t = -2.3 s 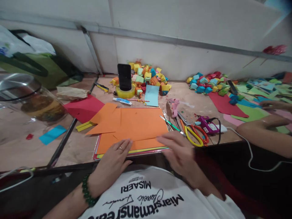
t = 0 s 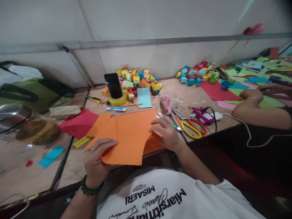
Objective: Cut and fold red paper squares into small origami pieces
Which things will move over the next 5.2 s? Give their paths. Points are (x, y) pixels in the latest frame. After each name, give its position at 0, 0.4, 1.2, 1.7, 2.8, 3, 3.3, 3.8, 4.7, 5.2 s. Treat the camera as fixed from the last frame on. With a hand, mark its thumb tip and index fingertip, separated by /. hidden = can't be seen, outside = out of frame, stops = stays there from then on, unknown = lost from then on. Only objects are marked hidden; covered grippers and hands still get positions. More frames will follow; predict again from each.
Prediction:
orange paper sheet: (129, 140) (133, 138) (133, 132) stops
left hand: (117, 150)/(118, 144) (118, 155)/(128, 152) (122, 145)/(119, 139) (121, 145)/(120, 139) (120, 151)/(126, 144) (119, 155)/(130, 150) (117, 156)/(130, 151) (117, 158)/(128, 153) (119, 164)/(120, 157) (128, 156)/(128, 148)
right hand: (151, 132)/(149, 132) (152, 143)/(147, 147) (145, 138)/(154, 142) (145, 139)/(151, 141) (145, 139)/(150, 141) (145, 139)/(149, 138) (144, 139)/(143, 136) (143, 152)/(143, 152) (141, 155)/(136, 152) (171, 133)/(166, 129)

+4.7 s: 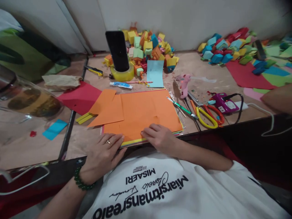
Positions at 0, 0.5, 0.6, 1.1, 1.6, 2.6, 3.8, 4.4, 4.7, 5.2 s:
orange paper sheet: (138, 117) (144, 117) (146, 114) (154, 108) (152, 109) (150, 109) (147, 109) (146, 109) (145, 110) (142, 112)
green-handled knife: (182, 108) (182, 108) (182, 107) (195, 110) (178, 122) (183, 115) (173, 127) (164, 131) (162, 131) (160, 134)
left hand: (125, 145)/(125, 138) (134, 137)/(134, 129) (141, 135)/(142, 123) (147, 128)/(148, 114) (147, 130)/(150, 117) (148, 131)/(150, 115) (147, 128)/(153, 120) (148, 129)/(154, 120) (145, 128)/(152, 119) (135, 128)/(144, 121)
right hand: (147, 138)/(142, 134) (185, 119)/(179, 114) (186, 113)/(184, 109) (196, 117)/(191, 115) (184, 123)/(177, 121) (187, 120)/(181, 116) (181, 126)/(172, 124) (175, 129)/(165, 128) (173, 130)/(165, 129) (170, 133)/(162, 131)

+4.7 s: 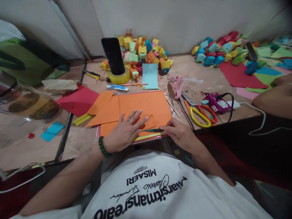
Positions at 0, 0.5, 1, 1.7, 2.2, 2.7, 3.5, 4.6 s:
orange paper sheet: (136, 109) (134, 112) (132, 113) (127, 113) (132, 122) (132, 122) (123, 107) (109, 108)
small orange paper strip: hidden hidden hidden (132, 129) (130, 115) (117, 114) (93, 113) (93, 113)
green-handled knife: (154, 130) (151, 133) (141, 137) (148, 129) (167, 114) (168, 113) (173, 110) (177, 112)
stack of colored paper with orange top: (139, 117) (139, 117) (139, 117) (139, 117) (139, 117) (139, 117) (139, 117) (144, 112)
left hand: (139, 128)/(146, 119) (130, 128)/(139, 121) (131, 128)/(140, 121) (133, 131)/(135, 117) (125, 127)/(124, 114) unknown
right hand: (167, 129)/(159, 128) (164, 132)/(156, 130) (154, 134)/(148, 134) (163, 131)/(156, 125) (170, 116)/(169, 112) (171, 115)/(169, 112) (172, 116)/(170, 111) (171, 116)/(169, 117)

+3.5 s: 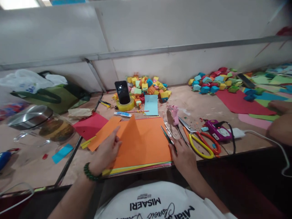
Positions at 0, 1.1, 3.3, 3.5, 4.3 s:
orange paper sheet: (124, 134) (113, 133) stops
large red paper sheet: hidden (154, 159) hidden (145, 133) (138, 165)
stack of colored paper with orange top: (139, 145) (144, 137) (138, 144) (129, 151) (135, 160)
left hand: (119, 140)/(121, 126) (140, 160)/(141, 151) (147, 184)/(144, 159) (108, 193)/(146, 162) (125, 142)/(127, 131)
right hand: (172, 143)/(170, 138) (168, 144)/(168, 145) unknown

